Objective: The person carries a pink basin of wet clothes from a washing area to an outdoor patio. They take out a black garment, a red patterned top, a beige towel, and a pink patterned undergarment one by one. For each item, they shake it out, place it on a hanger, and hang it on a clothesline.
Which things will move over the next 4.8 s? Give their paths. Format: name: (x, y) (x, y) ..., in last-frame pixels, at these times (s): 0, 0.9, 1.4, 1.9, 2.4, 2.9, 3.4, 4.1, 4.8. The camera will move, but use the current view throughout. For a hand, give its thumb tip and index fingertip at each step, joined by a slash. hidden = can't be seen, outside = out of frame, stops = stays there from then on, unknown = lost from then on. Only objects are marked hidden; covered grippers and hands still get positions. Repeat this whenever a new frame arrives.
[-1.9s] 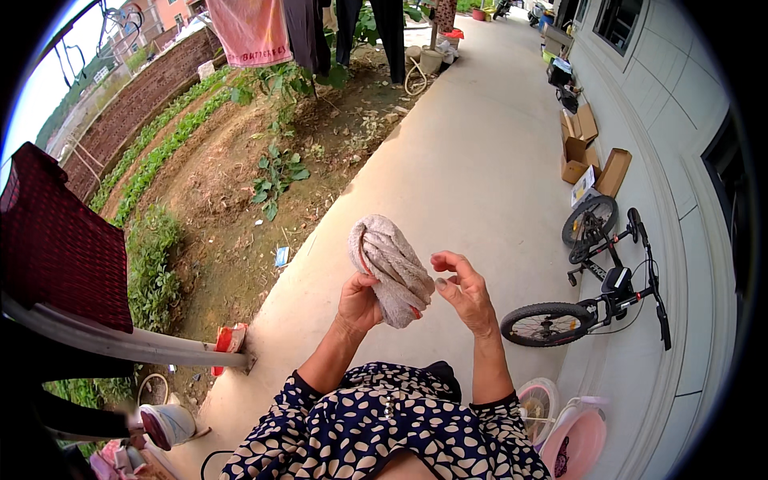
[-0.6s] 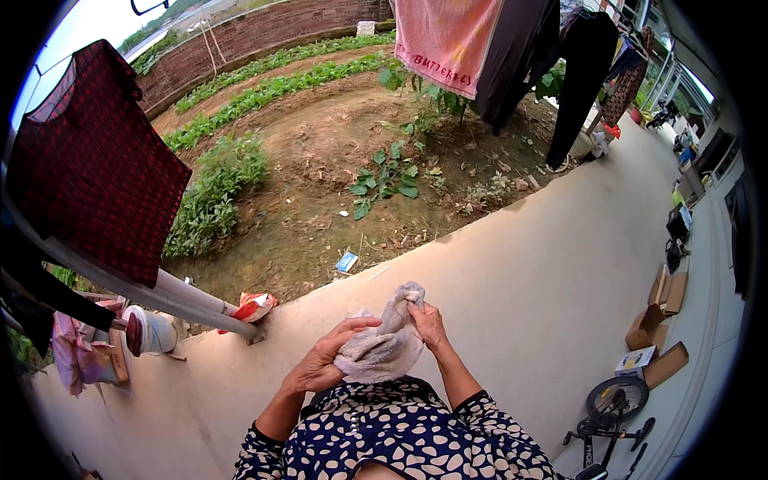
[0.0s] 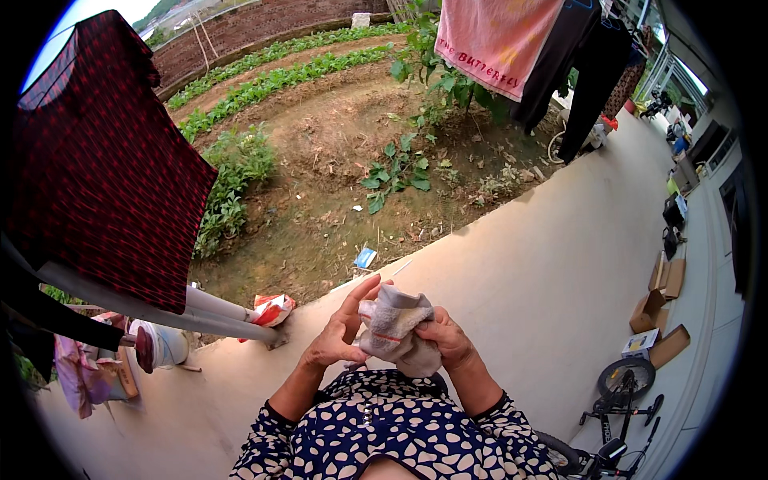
beige striped towel: (395, 330) (393, 290) (440, 248) (425, 230) (372, 213) (326, 234) (312, 246) (277, 220) (224, 293)
left hand: (369, 358)/(379, 281) (313, 301)/(305, 293) (358, 221)/(345, 232) (312, 204)/(314, 218) (297, 201)/(292, 216) (287, 229)/(271, 234) (258, 244)/(238, 245) (264, 186)/(252, 151) (228, 230)/(231, 225)
right hand: (418, 324)/(397, 321) (452, 289)/(463, 277) (489, 274)/(488, 265) (493, 214)/(489, 215) (454, 207)/(450, 199) (421, 217)/(421, 210) (400, 236)/(392, 229) (325, 168)/(310, 154) outside

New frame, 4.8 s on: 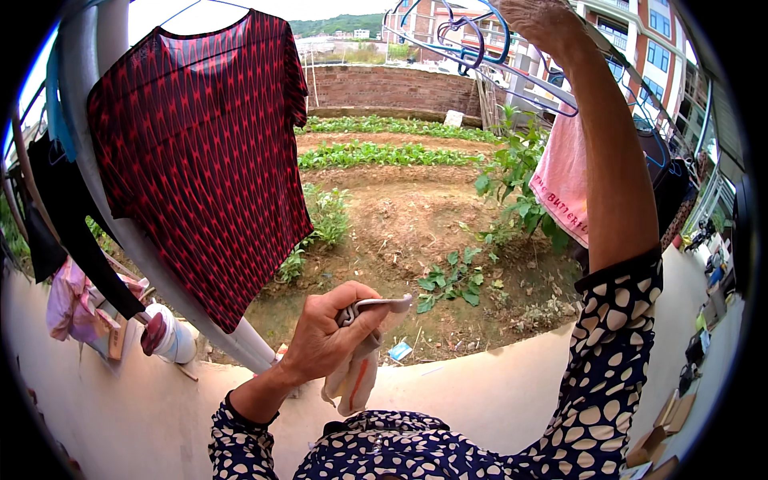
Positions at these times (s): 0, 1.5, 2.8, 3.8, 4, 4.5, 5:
beige striped towel: (356, 360) (346, 354) (350, 357) (500, 353) (521, 349) (532, 365) (514, 374)
purple clothes hanger: (438, 42) (438, 42) (432, 149) (422, 426) (434, 416) (445, 410) (451, 393)
left hand: (383, 313)/(382, 308) (357, 314)/(359, 310) (362, 319)/(351, 307) (560, 158)/(554, 173) (582, 166)/(579, 190) (563, 263)/(558, 246) (508, 294)/(519, 289)
right hand: (497, 21)/(508, 15) (510, 24)/(523, 19) (530, 231)/(524, 209) (439, 438)/(436, 442) (441, 432)/(439, 436) (449, 429)/(447, 433) (465, 422)/(457, 423)

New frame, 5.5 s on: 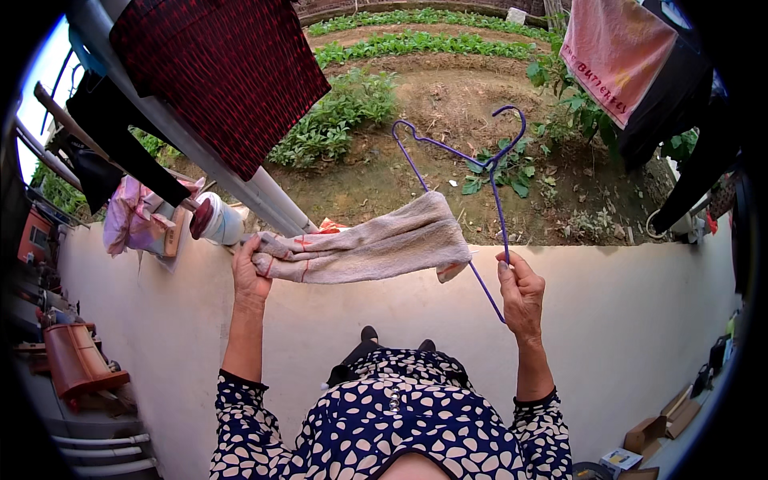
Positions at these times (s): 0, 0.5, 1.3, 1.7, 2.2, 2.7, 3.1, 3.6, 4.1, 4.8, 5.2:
beige striped towel: (372, 246) (414, 231) (367, 271) (361, 245) (346, 261) (352, 297) (377, 308) (375, 257) (386, 301) (394, 278) (344, 290)
purple clothes hanger: (468, 192) (384, 148) (361, 202) (364, 213) (359, 226) (343, 273) (335, 261) (296, 243) (319, 278) (343, 277) (294, 253)
left hand: (257, 237)/(259, 233) (338, 262)/(331, 246) (317, 257)/(323, 253) (302, 192)/(312, 189) (280, 207)/(285, 205) (220, 259)/(249, 272) (290, 346)/(302, 321) (271, 322)/(292, 319) (282, 338)/(291, 331) (285, 333)/(289, 320) (243, 294)/(249, 287)
right hand: (503, 264)/(500, 258) (474, 253)/(472, 238) (426, 287)/(425, 275) (412, 298)/(410, 286) (429, 290)/(423, 283) (446, 285)/(431, 279) (428, 205)/(423, 199) (376, 250)/(375, 236) (390, 257)/(372, 259) (429, 219)/(438, 204) (387, 231)/(390, 219)

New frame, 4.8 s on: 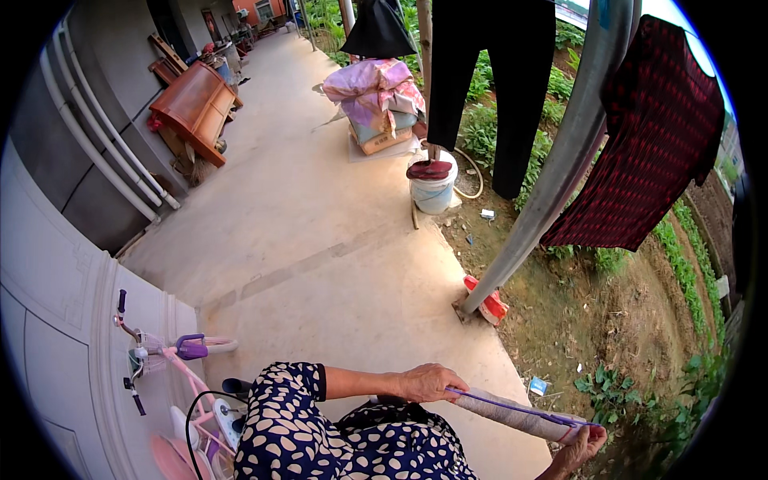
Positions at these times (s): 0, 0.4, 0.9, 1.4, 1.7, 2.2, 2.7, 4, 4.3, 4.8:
beige striped towel: (518, 416) (493, 389) (521, 378) (523, 381) (497, 401) (616, 391) hidden (714, 253) stops
purple clothes hanger: (530, 412) (543, 371) (569, 369) (551, 393) (591, 384) (707, 347) hidden hidden hidden hidden
left hand: (456, 399)/(466, 390) (473, 343)/(477, 337) (505, 313)/(515, 308) (495, 339)/(498, 329) (527, 317)/(524, 315) (644, 230)/(648, 203) (535, 368)/(542, 367) (519, 401)/(517, 401) outside outside
right hand: (587, 426)/(599, 424) (578, 417)/(586, 411) (576, 442)/(580, 432) (541, 463)/(546, 459) (558, 477)/(551, 472) unknown

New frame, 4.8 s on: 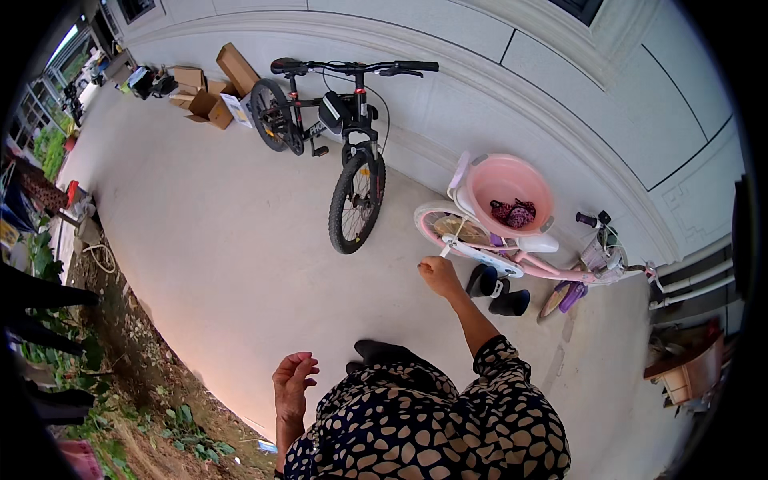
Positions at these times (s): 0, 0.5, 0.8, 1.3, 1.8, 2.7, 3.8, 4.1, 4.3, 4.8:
pink leopard-print underwear: (512, 212) (512, 212) (511, 223) (534, 194) (484, 163) (329, 363) (291, 378) (287, 357) (278, 346) (285, 360)
left hand: (308, 360)/(309, 358) (385, 279)/(384, 279) (425, 245)/(422, 247) (439, 230)/(435, 232) (455, 210)/(434, 189) (269, 407)/(278, 389) (286, 437)/(253, 424) (276, 426)/(288, 410) (269, 412)/(262, 411) (263, 440)/(259, 431)
right hand: (421, 266)/(422, 268) (530, 219)/(528, 217) (522, 223)/(522, 222) (541, 190)/(542, 192) (522, 127)/(514, 122) (365, 255)/(361, 251) (274, 324)/(267, 324) (260, 286)/(249, 281) (253, 264)/(241, 261) (282, 264)/(267, 266)

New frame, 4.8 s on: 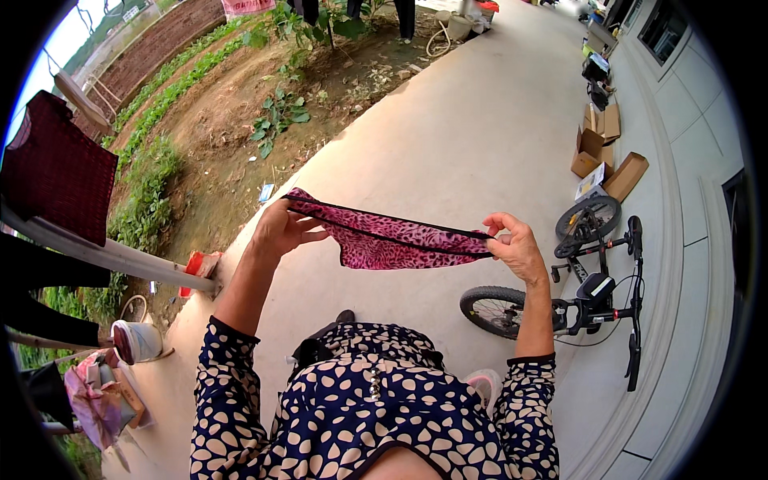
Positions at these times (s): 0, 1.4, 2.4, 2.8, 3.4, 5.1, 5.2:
pink leopard-print underwear: (390, 238) (287, 207) (164, 208) (168, 160) (154, 150) stops
left hand: (300, 200)/(312, 197) (232, 253)/(237, 242) (177, 178)/(178, 174) (159, 154)/(163, 159) (156, 148)/(155, 147) (154, 188)/(158, 193) (153, 187)/(159, 190)
right hand: (489, 244)/(487, 228) (369, 238)/(363, 233) (216, 202)/(208, 171) (153, 157)/(154, 158) (144, 148)/(147, 148) (132, 101)/(130, 97) (130, 105)/(129, 102)

